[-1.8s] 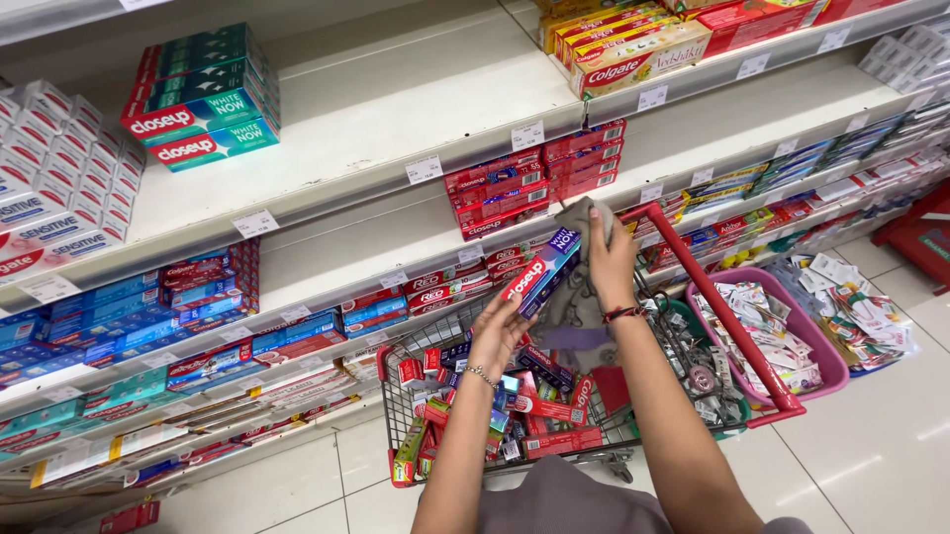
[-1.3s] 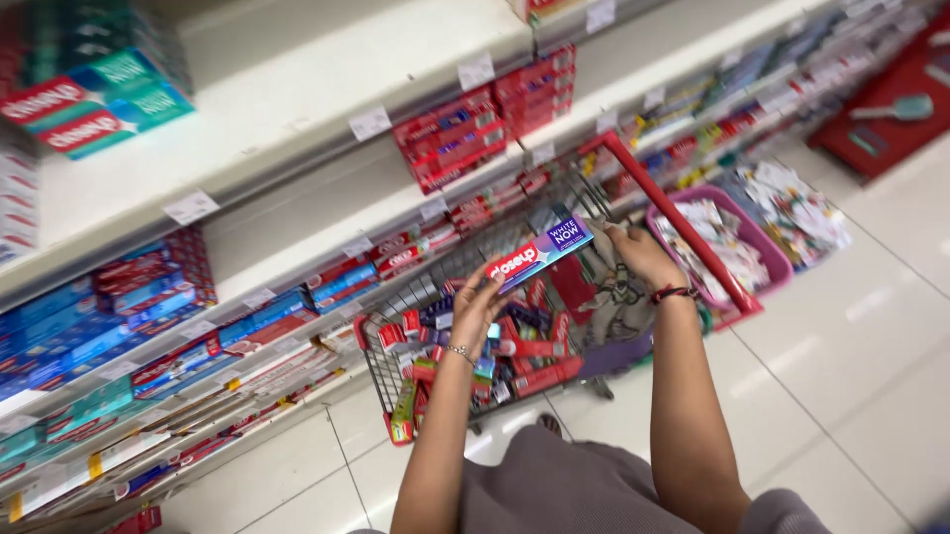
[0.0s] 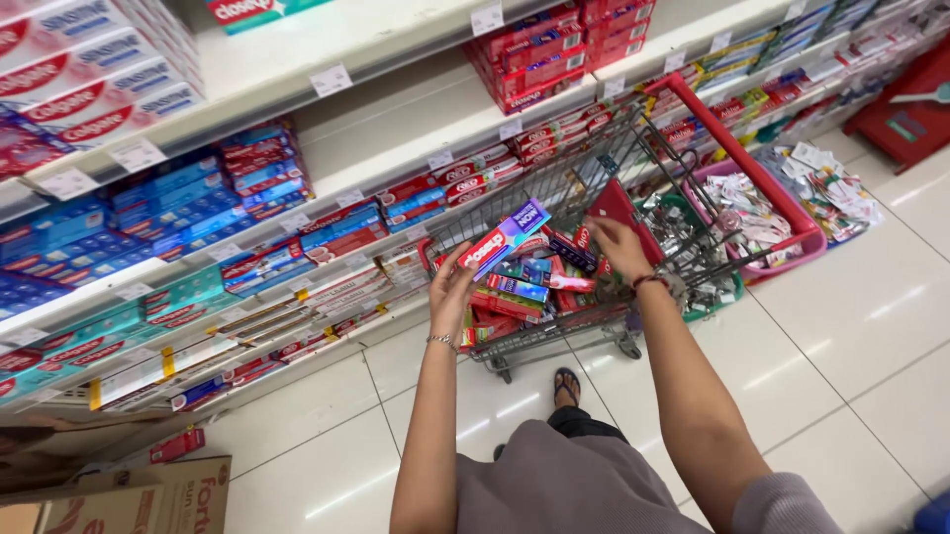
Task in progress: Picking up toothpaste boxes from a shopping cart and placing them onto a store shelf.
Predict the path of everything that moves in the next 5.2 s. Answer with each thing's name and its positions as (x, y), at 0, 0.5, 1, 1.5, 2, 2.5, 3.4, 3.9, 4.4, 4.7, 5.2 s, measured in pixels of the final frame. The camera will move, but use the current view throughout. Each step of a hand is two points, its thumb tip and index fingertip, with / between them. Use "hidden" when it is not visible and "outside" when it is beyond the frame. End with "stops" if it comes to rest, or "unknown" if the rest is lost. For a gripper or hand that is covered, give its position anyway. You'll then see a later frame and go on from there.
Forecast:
red and purple Closeup toothpaste box: (502, 239) (460, 73) outside outside outside outside stops
gray patterned cloth: (665, 292) (665, 292) (665, 292) hidden hidden hidden hidden hidden (644, 298) (622, 309) (605, 321)
left hand: (473, 264)/(467, 244) (419, 105)/(384, 86) outside outside outside outside outside (546, 126)/(553, 83) (551, 264)/(556, 243) (561, 290)/(567, 280) (555, 253)/(556, 238)
right hand: (589, 227)/(589, 218) (510, 80)/(519, 35) outside outside outside outside outside (576, 121)/(578, 86) (624, 278)/(649, 257) (598, 294)/(627, 289) (602, 318)/(606, 314)

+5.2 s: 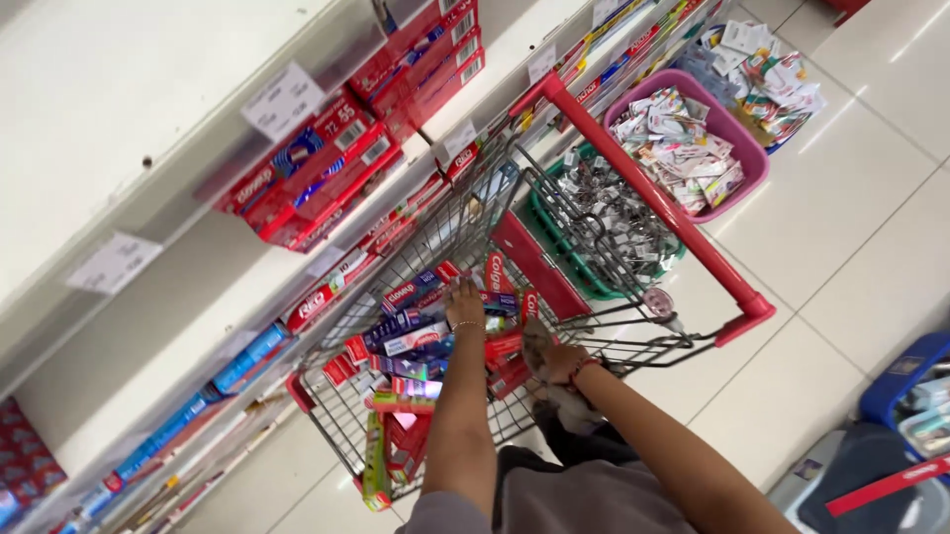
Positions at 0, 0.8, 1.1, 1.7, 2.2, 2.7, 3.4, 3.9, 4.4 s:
red and purple Closeup toothpaste box: (497, 303) (489, 349) (488, 375) (396, 513) (371, 529) (359, 487) (369, 485) (410, 498) (363, 505)
gray patterned cloth: (552, 374) (555, 403) (509, 519) outside outside outside outside outside (563, 409)
left hand: (472, 296)/(468, 276) (487, 360)/(477, 336) (481, 394)/(451, 364) (411, 522)/(360, 500) outside outside outside outside outside
right hand: (548, 377)/(552, 363) (530, 338)/(523, 330) (475, 426)/(466, 396) outside (485, 395)/(463, 358) (428, 466)/(398, 467) (436, 487)/(410, 479) (575, 364)/(563, 388) (532, 341)/(540, 331)

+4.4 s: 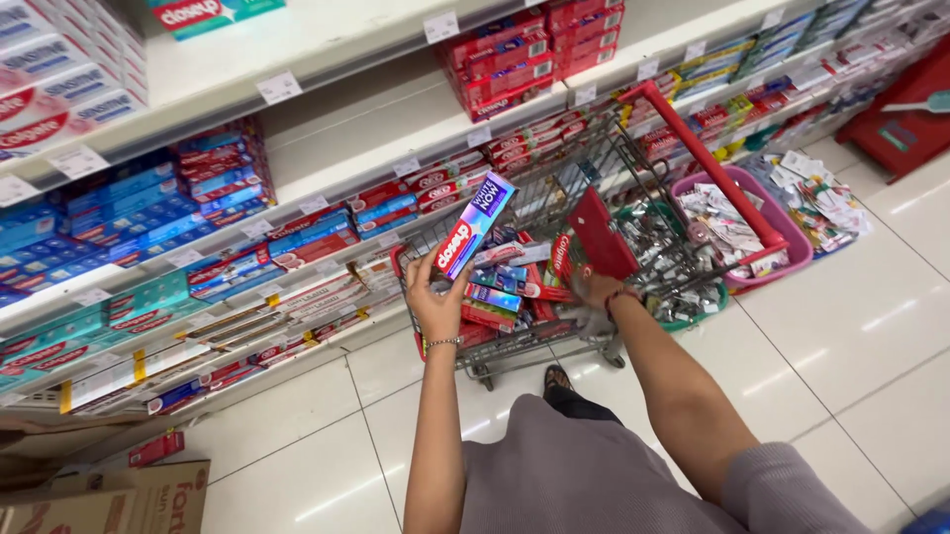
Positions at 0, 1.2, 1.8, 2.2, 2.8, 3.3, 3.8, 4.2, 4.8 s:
red and purple Closeup toothpaste box: (473, 225) outside outside stops
gray patterned cloth: (588, 309) (608, 280) (608, 280) (608, 280) (608, 280) (608, 280) (608, 280) (599, 304) (599, 299)
left hand: (470, 264)/(441, 242) outside outside outside outside (461, 88)/(466, 54) (507, 280)/(508, 258) (485, 264)/(477, 260) (490, 240)/(470, 255)
right hand: (573, 275)/(580, 279) outside outside outside outside (507, 65)/(508, 34) (586, 264)/(603, 240) (594, 306)/(604, 298) (576, 315)/(598, 319)

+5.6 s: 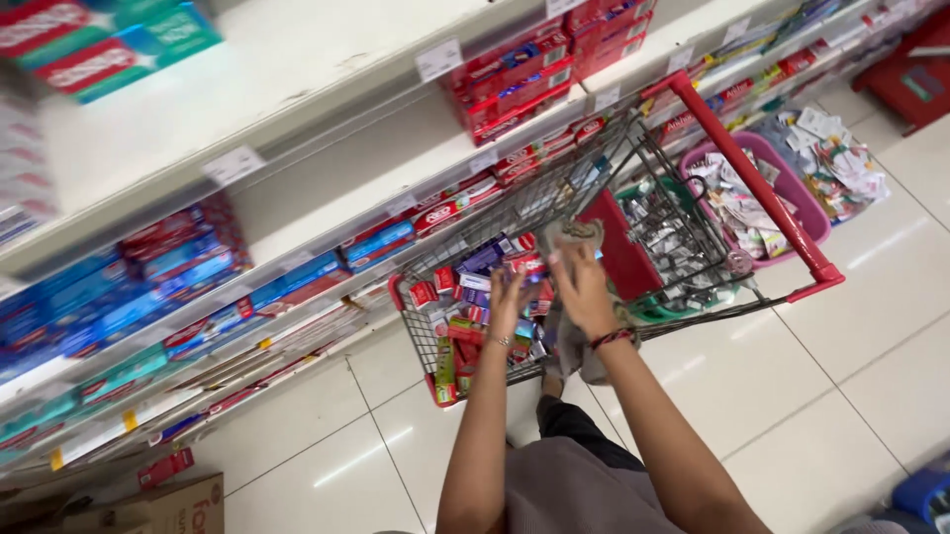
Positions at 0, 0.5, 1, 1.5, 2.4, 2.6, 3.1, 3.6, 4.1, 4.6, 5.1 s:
red and purple Closeup toothpaste box: (531, 264) (528, 283) (473, 297) (486, 289) (515, 264) (529, 280) (526, 271) (512, 254) (490, 222) (459, 75) outside
gray patterned cloth: (573, 297) (486, 371) (508, 349) (519, 350) (501, 356) (541, 335) (542, 351) (632, 314) (633, 342) stops
left hand: (519, 272)/(512, 271) (470, 281)/(483, 275) (439, 289)/(447, 278) (441, 291)/(452, 284) (459, 285)/(451, 261) (494, 316)/(479, 289) (501, 290)/(480, 268) (481, 271)/(463, 256) (462, 247)/(442, 239) (409, 102)/(367, 68) outside
right hand: (558, 260)/(559, 238) (475, 308)/(466, 274) (485, 290)/(484, 260) (560, 238)/(555, 216) (547, 261)/(522, 255) (592, 246)/(573, 244) (582, 288)/(571, 286) (629, 237)/(624, 241) (568, 282)/(569, 274) (522, 65)/(525, 18) outside

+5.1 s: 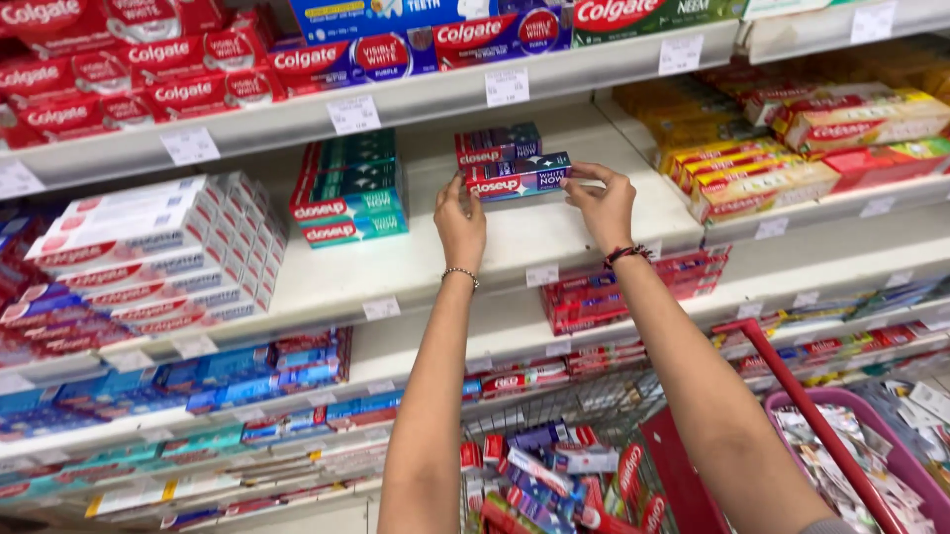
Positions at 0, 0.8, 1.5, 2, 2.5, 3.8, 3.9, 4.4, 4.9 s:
red and purple Closeup toothpaste box: (517, 178) (504, 143) (507, 108) hidden hidden hidden hidden hidden hidden
gray patterned cloth: outside outside outside outside outside outside outside outside (667, 526)
left hand: (472, 189)/(459, 166) (461, 150)/(464, 139) (521, 178)/(510, 144) (584, 359)/(582, 329) (565, 486)/(558, 462) (533, 430)/(488, 445) (535, 430)/(487, 443) (517, 432)/(487, 459) (530, 447)/(520, 439)
right hand: (565, 179)/(569, 164) (550, 157)/(545, 131) (563, 179)/(574, 139) (626, 368)/(637, 335) outside/(689, 521) outside outside outside (662, 491)/(660, 480)

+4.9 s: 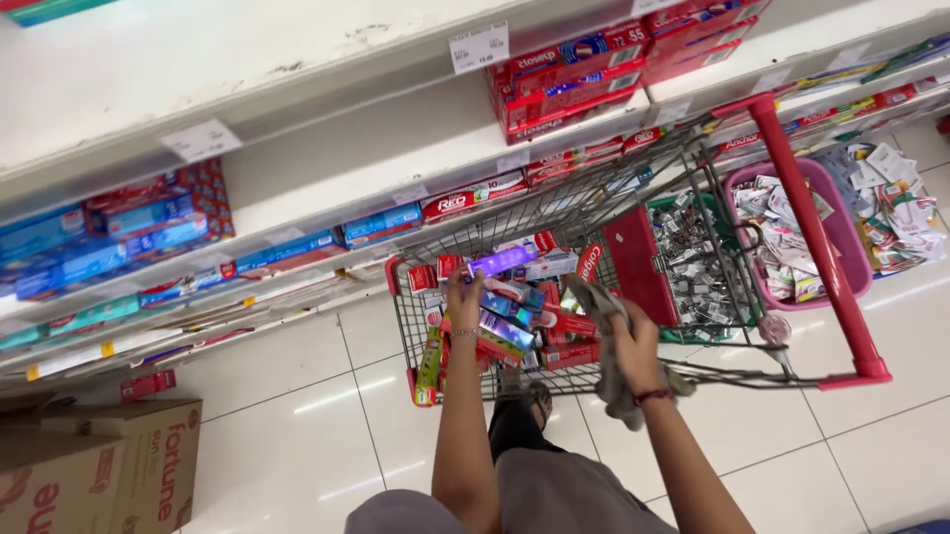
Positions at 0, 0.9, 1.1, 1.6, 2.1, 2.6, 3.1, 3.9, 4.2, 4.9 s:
red and purple Closeup toothpaste box: (497, 263) (554, 275) (567, 266) (540, 263) (562, 276) (581, 310) (532, 283) (476, 293) (469, 267) outside
gray patterned cloth: (616, 349) (601, 373) (593, 365) (645, 282) (569, 354) (600, 354) (669, 396) (609, 439) stops
left hand: (481, 274)/(471, 266) (504, 297)/(501, 267) (509, 298)/(505, 255) (474, 288)/(463, 232) (499, 295)/(477, 242) (506, 289)/(538, 276) (461, 282)/(483, 267) (416, 300)/(432, 284) (397, 282)/(401, 247) outside
right hand: (615, 314)/(614, 301) (626, 249)/(627, 227) (653, 241)/(622, 230) (633, 268)/(639, 242) (589, 271)/(586, 241) (608, 263)/(579, 253) (718, 325)/(698, 324) (584, 331)/(584, 321) (563, 253)/(542, 239) outside

